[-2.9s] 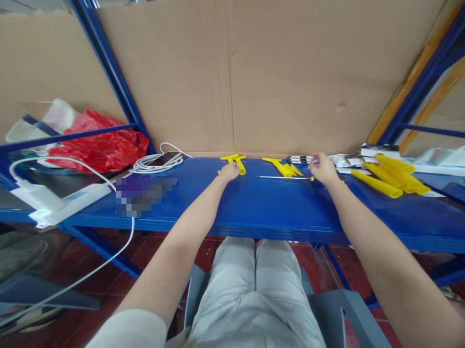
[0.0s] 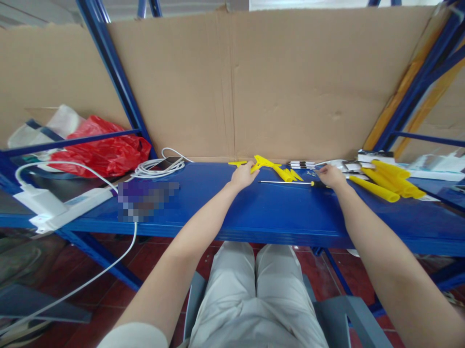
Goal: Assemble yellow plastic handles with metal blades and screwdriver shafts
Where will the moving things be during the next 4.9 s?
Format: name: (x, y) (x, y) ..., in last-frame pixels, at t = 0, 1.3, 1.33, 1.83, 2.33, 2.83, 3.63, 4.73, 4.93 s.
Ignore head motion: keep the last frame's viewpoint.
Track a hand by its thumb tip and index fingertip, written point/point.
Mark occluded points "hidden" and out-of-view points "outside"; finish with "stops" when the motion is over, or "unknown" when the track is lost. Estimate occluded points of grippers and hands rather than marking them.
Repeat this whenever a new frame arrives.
flat metal blade: (320, 176) (320, 176) (320, 176) (320, 174) (300, 161) (277, 146) (269, 164) stops
left hand: (257, 171)/(254, 167) (253, 172)/(252, 170) (253, 172)/(252, 170) (254, 173)/(252, 170) (254, 173)/(253, 170) (260, 169)/(261, 165) (263, 172)/(260, 170) (262, 173)/(266, 164) (263, 174)/(268, 166)
right hand: (315, 171)/(315, 172) (313, 174)/(324, 171) (314, 175)/(325, 172) (320, 178)/(327, 174) unknown

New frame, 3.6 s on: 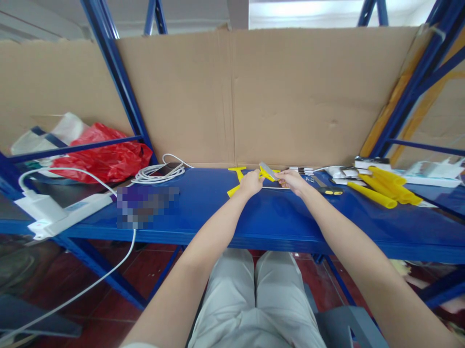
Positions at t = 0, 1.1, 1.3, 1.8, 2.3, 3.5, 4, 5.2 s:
flat metal blade: (268, 170) (268, 170) (269, 171) (271, 170) (270, 171) (273, 178) stops
small yellow plastic clamp plate: (295, 181) (295, 181) (295, 181) (295, 181) (295, 181) (295, 181) (294, 181) (295, 164)
left hand: (262, 178)/(260, 175) (262, 179)/(265, 170) (263, 179)/(267, 172) (263, 179)/(270, 172) (263, 179)/(269, 172) (263, 182)/(271, 176) stops
right hand: (270, 174)/(276, 176) (273, 177)/(275, 179) (273, 178)/(275, 179) (273, 178)/(276, 178) (273, 179)/(275, 179) (301, 177)/(297, 175) (296, 183)/(298, 184) (303, 165)/(301, 166)

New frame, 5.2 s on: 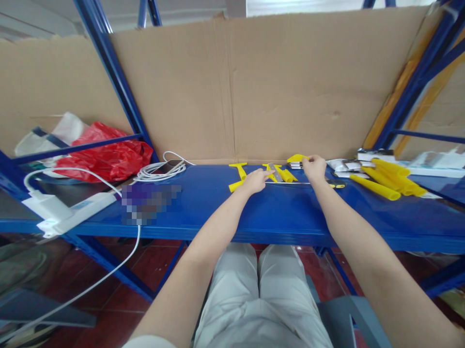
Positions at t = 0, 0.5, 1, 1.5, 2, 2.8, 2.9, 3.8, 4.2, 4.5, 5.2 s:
small yellow plastic clamp plate: (296, 159) (296, 166) (290, 160) (282, 161) (275, 168) stops
right hand: (304, 159)/(302, 160) (295, 164)/(294, 161) (286, 161)/(290, 160) (281, 163)/(283, 163) (272, 169)/(278, 170) stops

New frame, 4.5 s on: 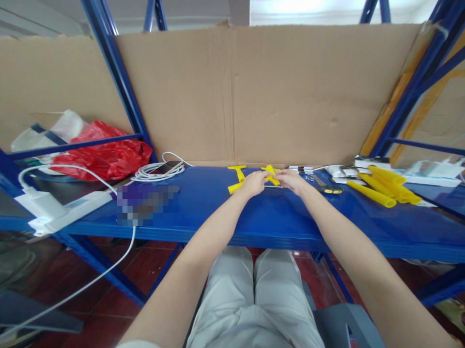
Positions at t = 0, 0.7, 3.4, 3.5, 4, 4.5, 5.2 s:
small yellow plastic clamp plate: (272, 175) (273, 175) (276, 180) (276, 180) (278, 181) stops
left hand: (266, 180)/(271, 174) (266, 180)/(273, 174) (268, 183)/(274, 177) (268, 183)/(274, 177) (270, 183)/(276, 180) stops

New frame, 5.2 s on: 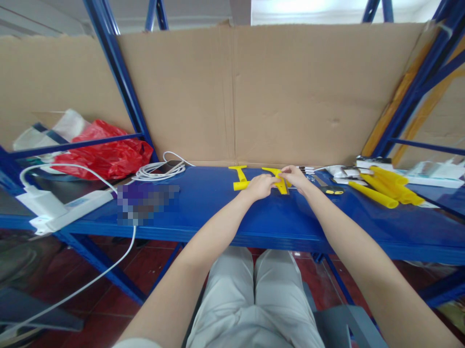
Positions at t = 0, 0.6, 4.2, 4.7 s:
small yellow plastic clamp plate: (281, 184) (277, 176) (259, 153) (259, 167)
left hand: (274, 184)/(279, 182) (269, 181)/(275, 177) (265, 166)/(265, 163) (264, 177)/(263, 173)
right hand: (279, 175)/(280, 172) (275, 176)/(276, 177) (306, 183)/(308, 180) (303, 183)/(308, 179)

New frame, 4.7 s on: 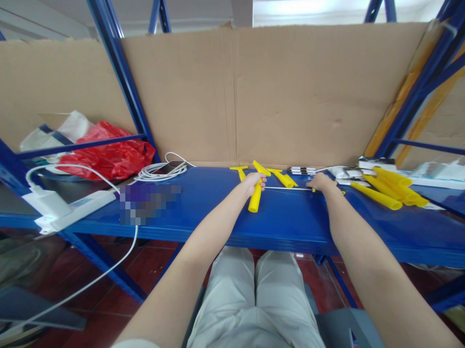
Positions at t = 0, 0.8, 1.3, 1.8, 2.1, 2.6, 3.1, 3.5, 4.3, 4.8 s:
left hand: (265, 177)/(264, 174) (266, 178)/(266, 176) (267, 178)/(267, 176) (270, 179)/(270, 177) stops
right hand: (305, 184)/(310, 180) (302, 176)/(300, 176) (273, 171)/(279, 172) (273, 171)/(280, 172) (276, 172)/(279, 171) (277, 173)/(278, 171) (275, 175)/(276, 172) (274, 176)/(277, 173) (271, 173)/(279, 173) (273, 171)/(281, 169)

